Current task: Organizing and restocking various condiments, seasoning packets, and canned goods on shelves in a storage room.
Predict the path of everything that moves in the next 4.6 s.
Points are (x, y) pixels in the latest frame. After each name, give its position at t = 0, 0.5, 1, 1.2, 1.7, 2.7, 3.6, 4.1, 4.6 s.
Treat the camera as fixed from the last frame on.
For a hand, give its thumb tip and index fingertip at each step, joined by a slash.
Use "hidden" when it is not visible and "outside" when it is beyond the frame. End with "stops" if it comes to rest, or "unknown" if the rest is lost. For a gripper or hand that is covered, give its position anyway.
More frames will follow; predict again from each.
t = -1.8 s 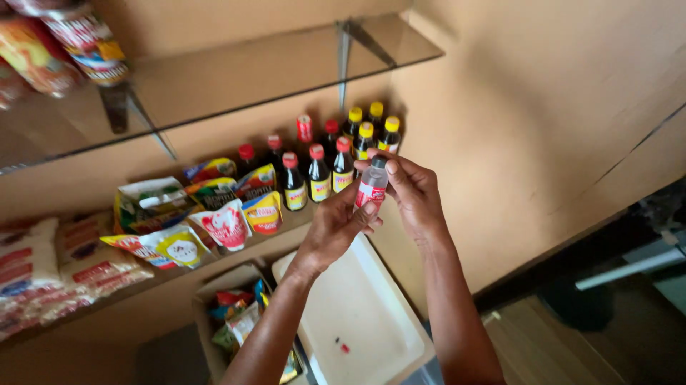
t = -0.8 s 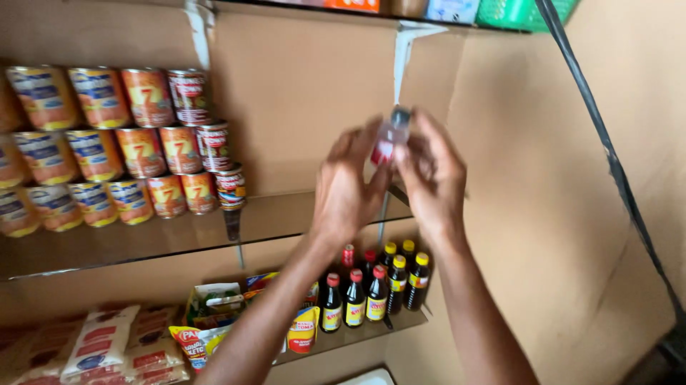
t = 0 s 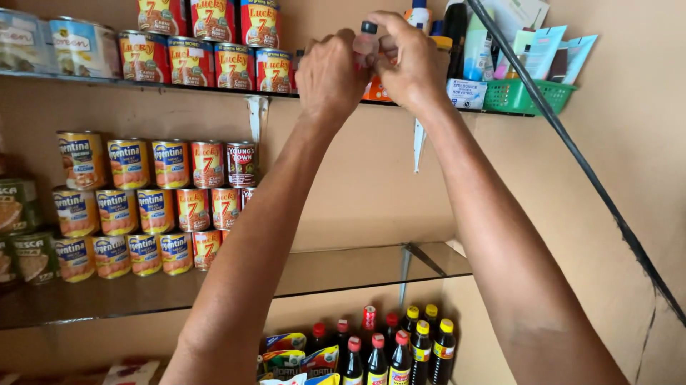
small clear bottle with red label and black cap: (364, 49) (355, 55) (350, 52) (349, 55) (346, 62) (349, 67) (302, 62) stops
small clear bottle with red label and black cap: hidden (323, 40) (323, 40) (323, 40) (324, 58) (288, 42) (279, 63) stops
left hand: (366, 69)/(354, 47) (356, 71)/(346, 42) (352, 72)/(337, 41) (354, 72)/(333, 38) (340, 100)/(330, 44) (285, 50)/(273, 8) (272, 63)/(266, 39) (269, 60)/(267, 43) (272, 54)/(268, 47)
right hand: (380, 58)/(371, 14) (367, 63)/(358, 21) (362, 61)/(355, 14) (363, 63)/(353, 17) (360, 61)/(352, 24) (346, 70)/(353, 31) (305, 68)/(297, 26) (308, 72)/(299, 38) (310, 70)/(299, 37)

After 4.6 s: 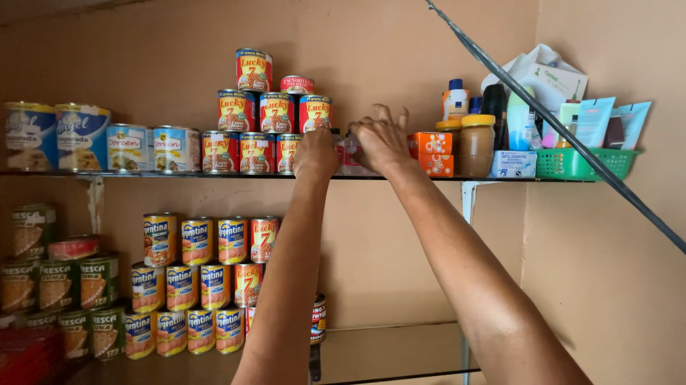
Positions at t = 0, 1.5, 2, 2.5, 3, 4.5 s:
small clear bottle with red label and black cap: (354, 151) (358, 154) (359, 153) (383, 157) (396, 156) (378, 155)
left hand: (328, 146)/(325, 141) (335, 157)/(331, 143) (339, 156)/(329, 137) (351, 154)/(341, 132) (389, 154)/(388, 134) (347, 163)/(340, 137)
right hand: (361, 158)/(352, 132) (363, 163)/(360, 132) (357, 152)/(363, 125) (382, 146)/(382, 122) (404, 160)/(400, 136) (377, 149)/(381, 130)

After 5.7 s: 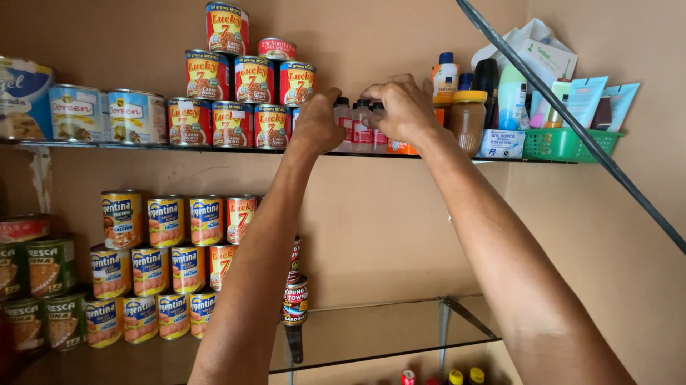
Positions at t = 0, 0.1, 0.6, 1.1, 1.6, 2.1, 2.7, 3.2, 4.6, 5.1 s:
left hand: (338, 132)/(338, 92) (340, 133)/(339, 94) (351, 108)/(357, 59) (435, 119)/(436, 84) (524, 327)/(534, 285) outside outside outside outside outside
right hand: (365, 121)/(363, 99) (365, 122)/(364, 100) (390, 87)/(389, 63) (449, 112)/(442, 86) (528, 323)/(534, 295) outside outside outside outside outside

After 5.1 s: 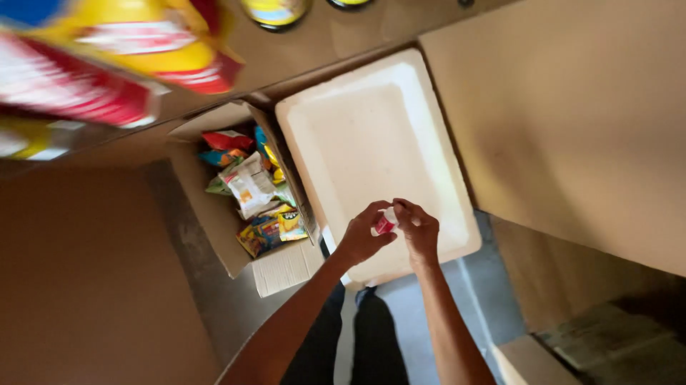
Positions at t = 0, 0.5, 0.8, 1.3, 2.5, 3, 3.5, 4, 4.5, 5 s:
small clear bottle with red label and black cap: (386, 221) (352, 233) (324, 237) (263, 266) hidden hidden hidden hidden hidden hidden
left hand: (395, 231)/(389, 204) (348, 256)/(350, 222) (311, 287)/(328, 226) (248, 369)/(249, 265) unknown
right hand: (397, 206)/(396, 200) (364, 209)/(359, 207) (346, 211)/(336, 212) (260, 316)/(251, 256) unknown

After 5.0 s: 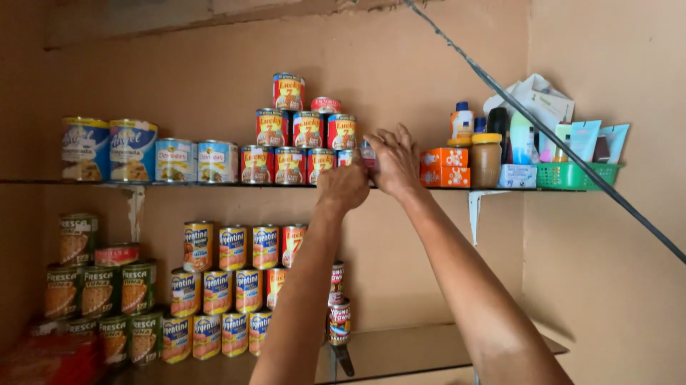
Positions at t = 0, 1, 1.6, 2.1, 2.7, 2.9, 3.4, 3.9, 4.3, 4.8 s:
left hand: (362, 177)/(352, 152) (367, 179)/(359, 170) (369, 181)/(359, 170) (370, 179)/(360, 167) (388, 176)/(362, 147) (398, 177)/(374, 142) (409, 239)/(415, 202) outside outside outside
right hand: (372, 172)/(368, 135) (373, 176)/(373, 138) (394, 152)/(406, 123) (423, 189)/(406, 183) (427, 208)/(410, 181) (429, 206)/(415, 180) (442, 265)/(429, 225) outside outside outside

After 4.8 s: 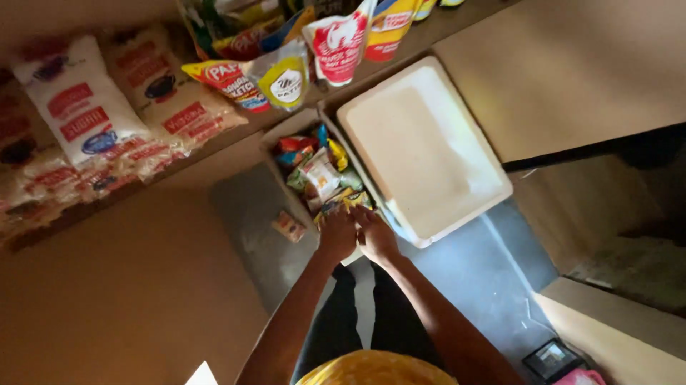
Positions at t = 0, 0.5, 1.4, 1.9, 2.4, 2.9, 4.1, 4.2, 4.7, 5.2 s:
strip of yellow Tang sachets: (358, 201) (358, 201) (358, 201) (360, 201) (351, 200) (361, 230) (416, 257) (423, 255) (456, 232) (462, 251)
left hand: (355, 229)/(349, 210) (341, 236)/(337, 228) (337, 210)/(335, 205) (352, 233)/(349, 228) (324, 221)/(330, 224) (365, 211)/(371, 192) (410, 211)/(420, 188) (415, 235)/(428, 204) (395, 126)/(435, 134) (403, 219)/(417, 207)
right hand: (360, 230)/(349, 207) (371, 235)/(367, 222) (377, 214)/(381, 201) (357, 217)/(369, 206) (366, 205)/(364, 198) (395, 241)/(384, 236) (468, 205)/(414, 192) (488, 161)/(431, 155) (461, 211)/(461, 168) (507, 153)/(472, 135)

